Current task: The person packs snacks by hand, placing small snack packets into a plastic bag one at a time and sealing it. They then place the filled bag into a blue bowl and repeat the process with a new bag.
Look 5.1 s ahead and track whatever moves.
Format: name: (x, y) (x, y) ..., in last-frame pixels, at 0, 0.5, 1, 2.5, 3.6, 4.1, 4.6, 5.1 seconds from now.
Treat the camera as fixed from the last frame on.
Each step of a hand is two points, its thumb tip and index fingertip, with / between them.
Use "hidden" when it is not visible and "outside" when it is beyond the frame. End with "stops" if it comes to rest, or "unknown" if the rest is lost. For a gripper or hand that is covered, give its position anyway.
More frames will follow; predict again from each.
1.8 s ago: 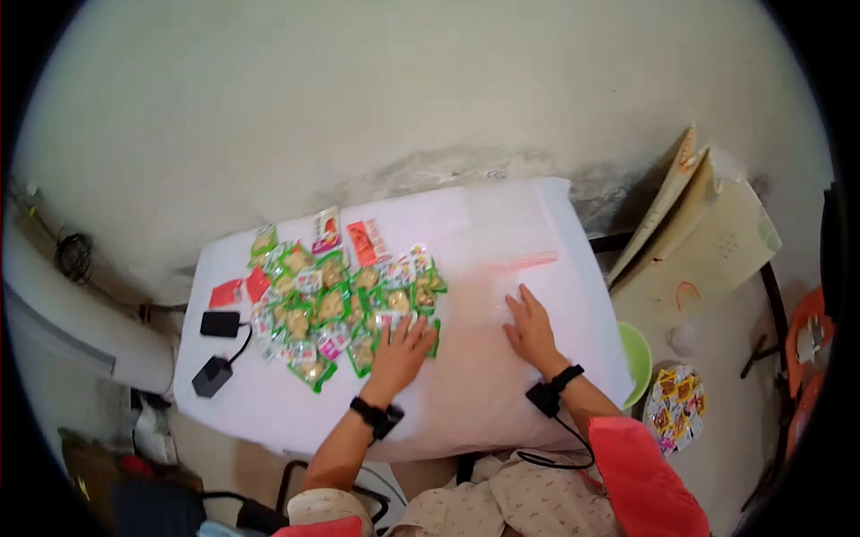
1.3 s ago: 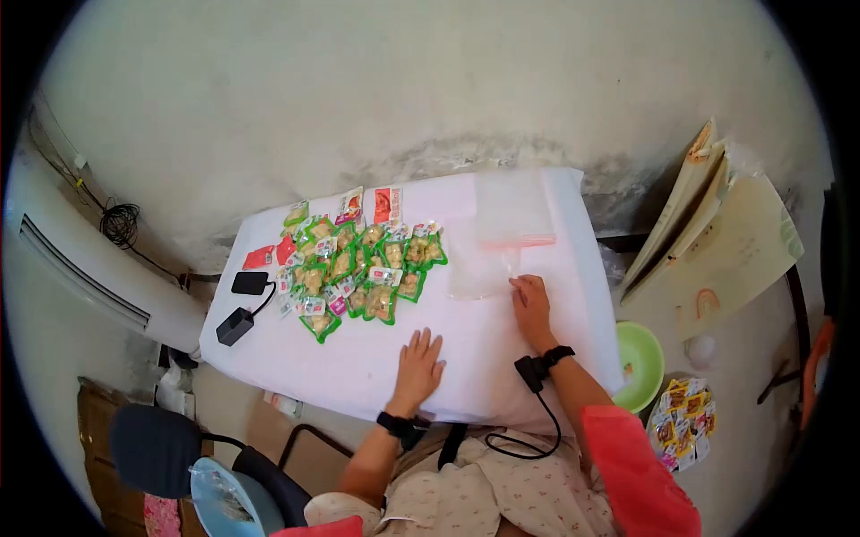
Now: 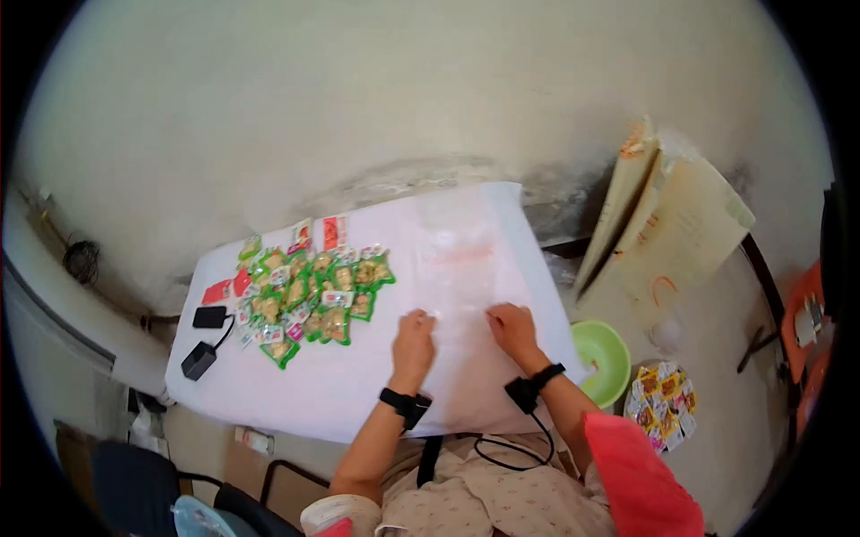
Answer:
clear zip bag: (454, 279) (459, 307) (462, 312) (449, 332) (455, 339) (461, 328) stops
green snack packet: (336, 318) (335, 311) (376, 345) (483, 358) (464, 342) (473, 310) (469, 294) (467, 297)
left hand: (424, 328)/(433, 318) (367, 333)/(348, 316) (366, 363)/(360, 344) (469, 398)/(474, 388) (483, 401)/(478, 374) (484, 363)/(479, 340) (490, 349)/(475, 317) (387, 333)/(387, 317)
right hand: (492, 312)/(493, 309) (500, 320)/(499, 317) (478, 350)/(479, 332) (486, 374)/(481, 365) (499, 356)/(498, 347) stops

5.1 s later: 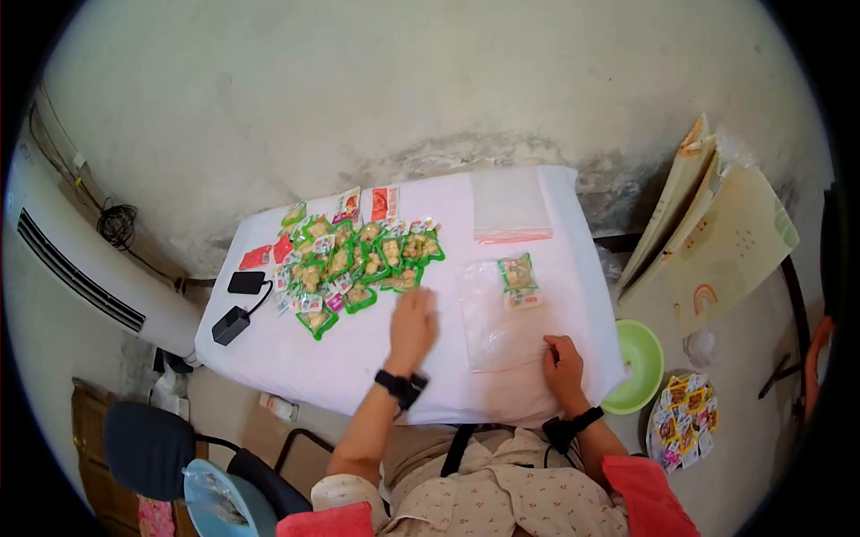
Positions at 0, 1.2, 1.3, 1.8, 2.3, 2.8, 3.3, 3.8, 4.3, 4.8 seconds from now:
green snack packet: (402, 278) (541, 397) (541, 396) (515, 346) (492, 323) (483, 290) (482, 300) stops
green snack packet: (357, 294) (357, 294) (357, 294) (357, 294) (357, 294) (357, 294) (357, 294) (357, 294) (366, 312) (505, 382)
left hand: (431, 312)/(434, 295) (491, 366)/(489, 342) (490, 365)/(491, 345) (493, 355)/(495, 352) (494, 359)/(496, 355) (491, 359)/(492, 354) (492, 360)/(493, 354) (414, 319)/(409, 307) (347, 324)/(348, 314) (466, 360)/(472, 351)
right hand: (549, 347)/(548, 337) (557, 393)/(552, 389) (554, 399)/(551, 397) (525, 359)/(519, 347) (508, 333)/(503, 326) (493, 307)/(492, 299) (501, 312)/(495, 308) (508, 355)/(502, 348) (517, 396)/(509, 393) (518, 383)/(510, 370)

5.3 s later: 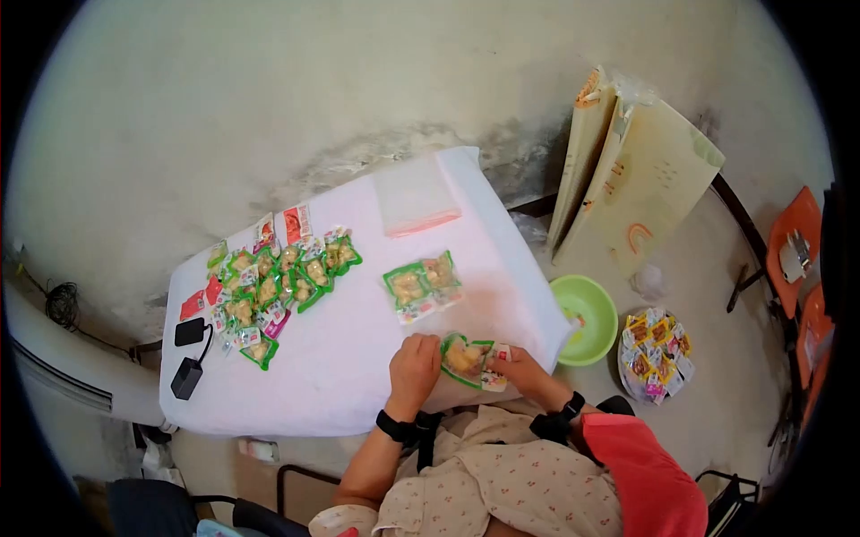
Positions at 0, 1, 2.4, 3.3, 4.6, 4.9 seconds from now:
green snack packet: (473, 362) (433, 281) (431, 280) (431, 280) hidden hidden
green snack packet: (316, 270) (316, 270) (312, 292) (490, 378) hidden hidden
left hand: (436, 345)/(436, 340) (443, 335)/(443, 330) (310, 309)/(305, 293) (436, 352)/(434, 338) (437, 370)/(437, 353) (428, 367)/(432, 356)
right hand: (486, 358)/(476, 350) (435, 299)/(431, 291) (466, 346)/(453, 347) (503, 365)/(497, 363) (477, 358)/(469, 332) (496, 339)/(489, 318)

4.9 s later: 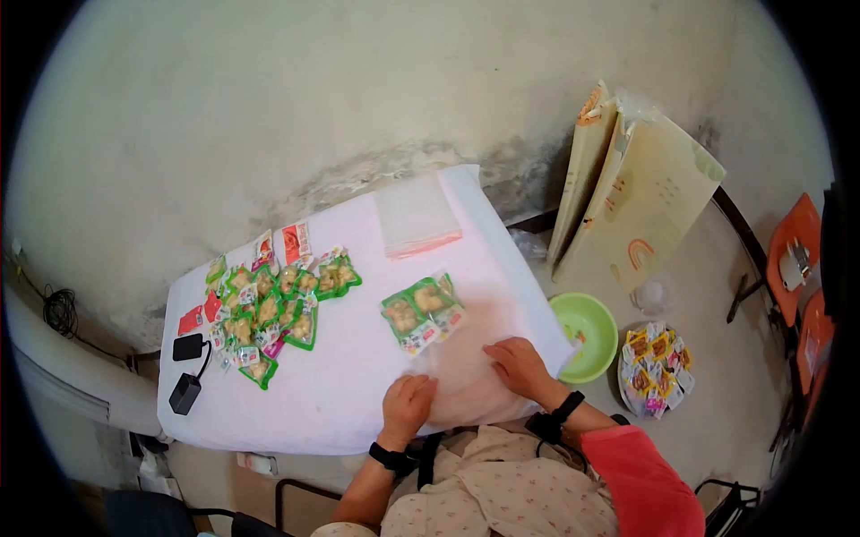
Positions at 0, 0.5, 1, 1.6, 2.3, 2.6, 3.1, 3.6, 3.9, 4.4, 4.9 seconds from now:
clear zip bag: (438, 333) (419, 296) (437, 345) (459, 339) (461, 348) (456, 341) (448, 343) (441, 350) (434, 349) stops
left hand: (429, 390)/(433, 379) (368, 307)/(368, 302) (386, 340)/(379, 321) (420, 342)/(419, 335) (434, 363)/(434, 356) (429, 370)/(427, 350) (408, 349)/(396, 347) (390, 343)/(386, 339) (374, 348)/(370, 342) (370, 334)/(368, 329) (366, 332)/(365, 330)
right hand: (497, 363)/(490, 342) (477, 278)/(475, 274) (484, 300)/(483, 297) (486, 301)/(484, 297) (480, 308)/(478, 303) (483, 302)/(481, 297) (486, 304)/(484, 301) (485, 305)/(481, 302) (485, 304)/(479, 300) (485, 299)/(479, 294) (485, 297)/(480, 293)

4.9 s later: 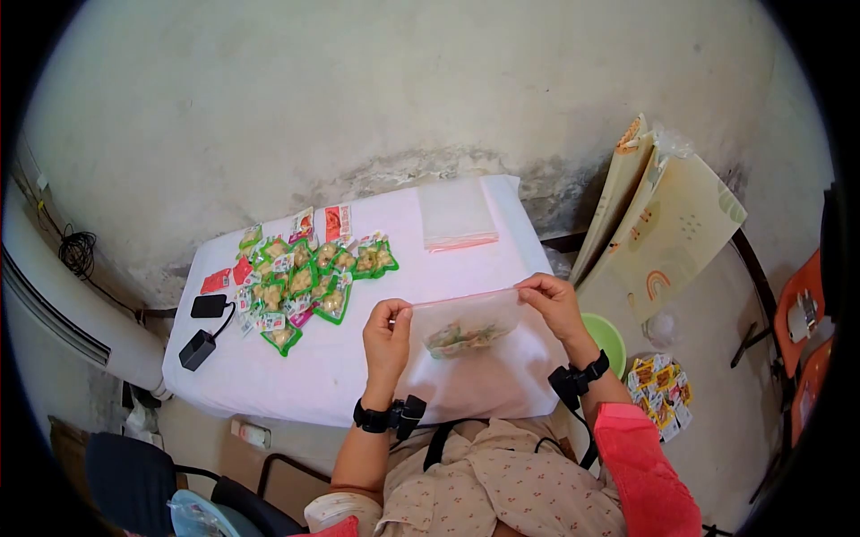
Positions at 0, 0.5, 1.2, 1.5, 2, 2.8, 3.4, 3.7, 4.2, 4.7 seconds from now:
clear zip bag: (465, 329) (466, 326) (466, 327) (466, 328) (468, 327) (470, 331) (474, 331) (488, 331) (502, 329) (497, 335)
left hand: (407, 308)/(407, 305) (406, 305)/(406, 306) (405, 306)/(405, 305) (404, 306)/(404, 306) (403, 309)/(403, 307) (402, 307)/(403, 306) (414, 303)/(408, 291) (479, 298)/(481, 278) (504, 293)/(504, 290) (486, 301)/(487, 299)

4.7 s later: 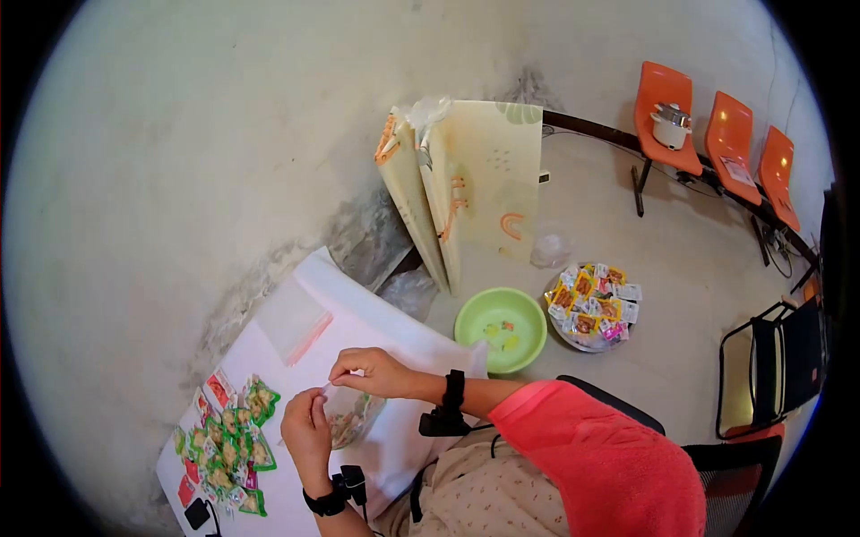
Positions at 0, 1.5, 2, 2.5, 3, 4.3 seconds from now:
clear zip bag: (347, 415) (358, 416) (356, 420) (353, 420) (348, 423) (324, 435)
left hand: (318, 396)/(319, 393) (324, 395)/(323, 392) (322, 404)/(319, 403) (311, 417)/(307, 416) (305, 428)/(301, 428) (292, 440)/(292, 437)
right hand: (339, 380)/(336, 377) (341, 383)/(340, 379) (340, 389)/(341, 386) (341, 390)/(342, 388) (343, 393)/(343, 389) (318, 405)/(307, 400)

